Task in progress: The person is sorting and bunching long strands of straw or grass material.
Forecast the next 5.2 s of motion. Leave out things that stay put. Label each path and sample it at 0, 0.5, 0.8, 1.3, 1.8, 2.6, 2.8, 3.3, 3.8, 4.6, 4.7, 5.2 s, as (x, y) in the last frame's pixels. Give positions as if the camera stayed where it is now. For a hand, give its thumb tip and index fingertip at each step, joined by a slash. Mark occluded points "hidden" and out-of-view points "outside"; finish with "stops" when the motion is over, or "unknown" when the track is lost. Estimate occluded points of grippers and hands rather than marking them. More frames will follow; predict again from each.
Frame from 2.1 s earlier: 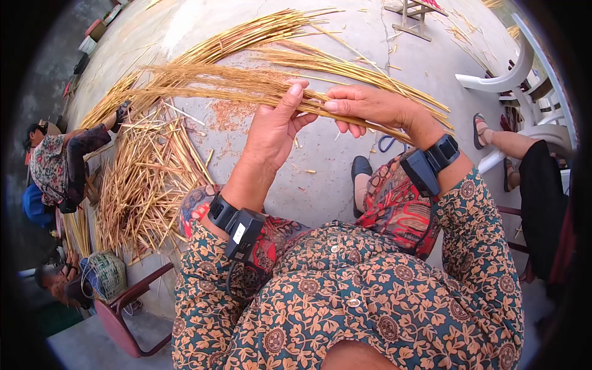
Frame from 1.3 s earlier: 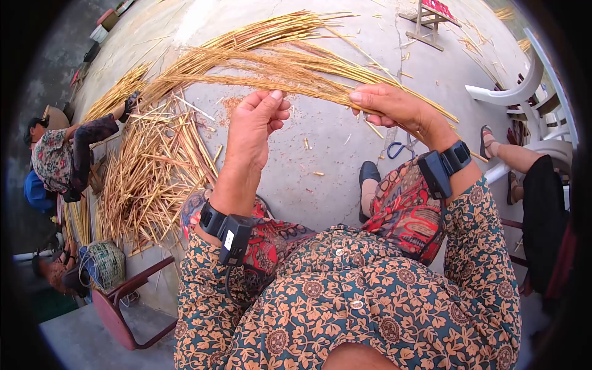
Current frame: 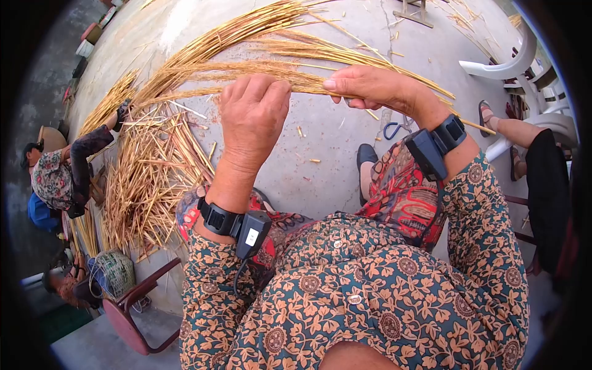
left hand: (284, 94)/(286, 87) (272, 86)/(264, 83) (277, 84)/(279, 88) (270, 77)/(274, 84) (288, 80)/(289, 84) (303, 93)/(305, 97) (303, 95)/(305, 100) (299, 101)/(300, 105) (304, 91)/(307, 94) (292, 102)/(292, 108) (289, 93)/(289, 99) (288, 91)/(288, 96)

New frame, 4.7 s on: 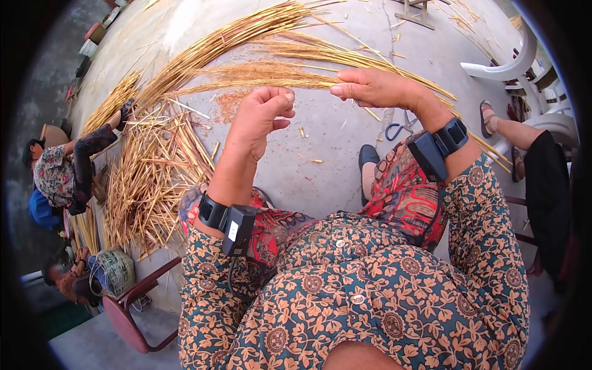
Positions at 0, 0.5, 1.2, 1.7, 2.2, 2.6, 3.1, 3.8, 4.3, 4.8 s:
left hand: (292, 91)/(292, 97) (290, 89)/(290, 94) (285, 96)/(281, 102) (260, 75)/(263, 76) (281, 76)/(285, 93) (266, 71)/(261, 64) (288, 88)/(285, 81) (322, 93)/(322, 96) (323, 98)/(324, 103) (290, 79)/(298, 77)
right hand: (330, 90)/(345, 99) (330, 89)/(344, 97) (326, 89)/(342, 96) (341, 95)/(354, 110) (329, 79)/(335, 90) (327, 82)/(331, 87) (329, 91)/(329, 82) (327, 74)/(339, 85) (322, 80)/(336, 89) (332, 82)/(340, 86)

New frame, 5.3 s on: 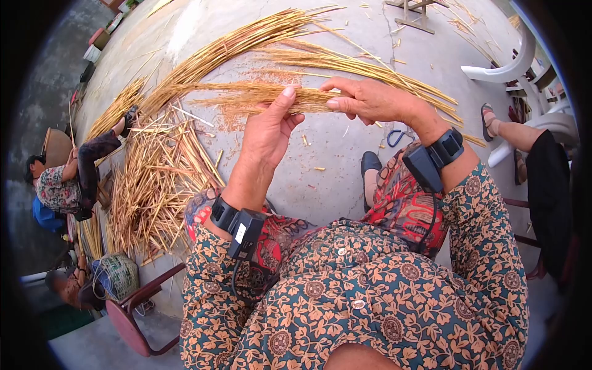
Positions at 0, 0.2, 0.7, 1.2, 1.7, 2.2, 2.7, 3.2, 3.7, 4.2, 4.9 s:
small bunch of tasseled straw stalks: (318, 99) (317, 98) (326, 89) (320, 102) (318, 104) (317, 101) (320, 93) (320, 95) (310, 85) (317, 85) (326, 75)
left hand: (289, 90)/(293, 85) (294, 92)/(294, 86) (325, 131)/(319, 126) (306, 96)/(308, 83) (304, 101)/(303, 100) (276, 86)/(271, 87) (271, 82)/(265, 80) (278, 80)/(280, 76) (271, 75)/(272, 75) (281, 87)/(285, 85) (290, 86)/(294, 89)
right hand: (329, 101)/(326, 97) (328, 94)/(331, 101) (334, 87)/(341, 92) (327, 99)/(335, 96) (327, 103)/(332, 101) (322, 97)/(330, 96) (327, 88)/(341, 97) (327, 90)/(335, 107) (320, 95)/(317, 83) (327, 83)/(330, 94) (325, 86)/(329, 88)

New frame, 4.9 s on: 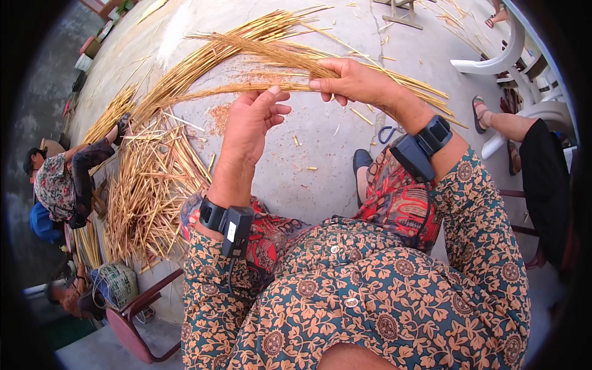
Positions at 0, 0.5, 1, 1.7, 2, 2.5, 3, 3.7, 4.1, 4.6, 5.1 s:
left hand: (275, 88)/(280, 89) (285, 93)/(284, 86) (294, 99)/(291, 94) (296, 99)/(290, 91) (297, 99)/(291, 84) (299, 94)/(295, 90) (294, 89)/(291, 92) (299, 87)/(293, 83) (298, 86)/(294, 85) (262, 74)/(259, 76) (276, 86)/(266, 85)
right hand: (310, 85)/(314, 87) (306, 87)/(311, 88) (309, 86)/(314, 87) (306, 90)/(307, 81) (305, 91)/(305, 88) (304, 86)/(311, 83) (302, 87)/(306, 78) (303, 80)/(309, 76) (304, 84)/(308, 77) (309, 80)/(314, 74) (307, 81)/(313, 76)

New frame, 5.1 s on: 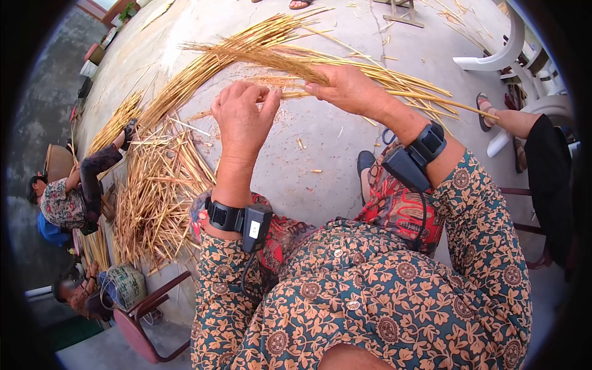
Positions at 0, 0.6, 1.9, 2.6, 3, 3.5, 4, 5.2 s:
small bunch of tasseled straw stalks: (307, 78) (305, 83) (303, 89) (300, 96) (301, 94) (303, 98) (303, 100) (306, 93)
left hand: (276, 94)/(266, 93) (279, 94)/(274, 94) (273, 90)/(269, 91) (281, 104)/(283, 99) (272, 96)/(272, 98) (284, 104)/(288, 107) (278, 109)/(274, 105) (251, 105)/(244, 103)
right hand: (306, 88)/(313, 83) (303, 94)/(309, 84) (303, 100)/(304, 89) (304, 107)/(312, 99) (306, 105)/(304, 93) (307, 108)/(308, 96) (307, 108)/(308, 96) (311, 103)/(315, 92)

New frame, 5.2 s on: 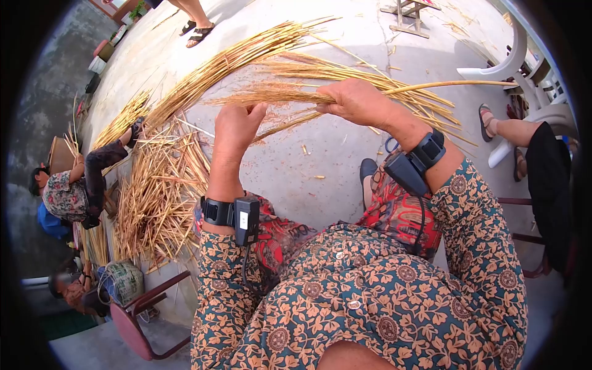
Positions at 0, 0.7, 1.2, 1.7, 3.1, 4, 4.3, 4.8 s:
small bunch of tasseled straw stalks: (314, 100) (314, 98) (313, 98) (321, 88) (327, 85) (323, 93) (312, 106) (312, 116)
left hand: (261, 109)/(254, 107) (282, 122)/(280, 120) (279, 122)/(276, 123) (229, 108)/(228, 102) (240, 127)/(237, 128) (232, 120)/(231, 125) (188, 103)/(199, 100) (274, 107)/(277, 98)
right hand: (319, 109)/(322, 99) (318, 106)/(322, 97) (316, 108)/(322, 97) (325, 97)/(333, 90) (332, 97)/(341, 93) (329, 112)/(336, 102) (318, 124)/(337, 128) (320, 139)/(335, 138)

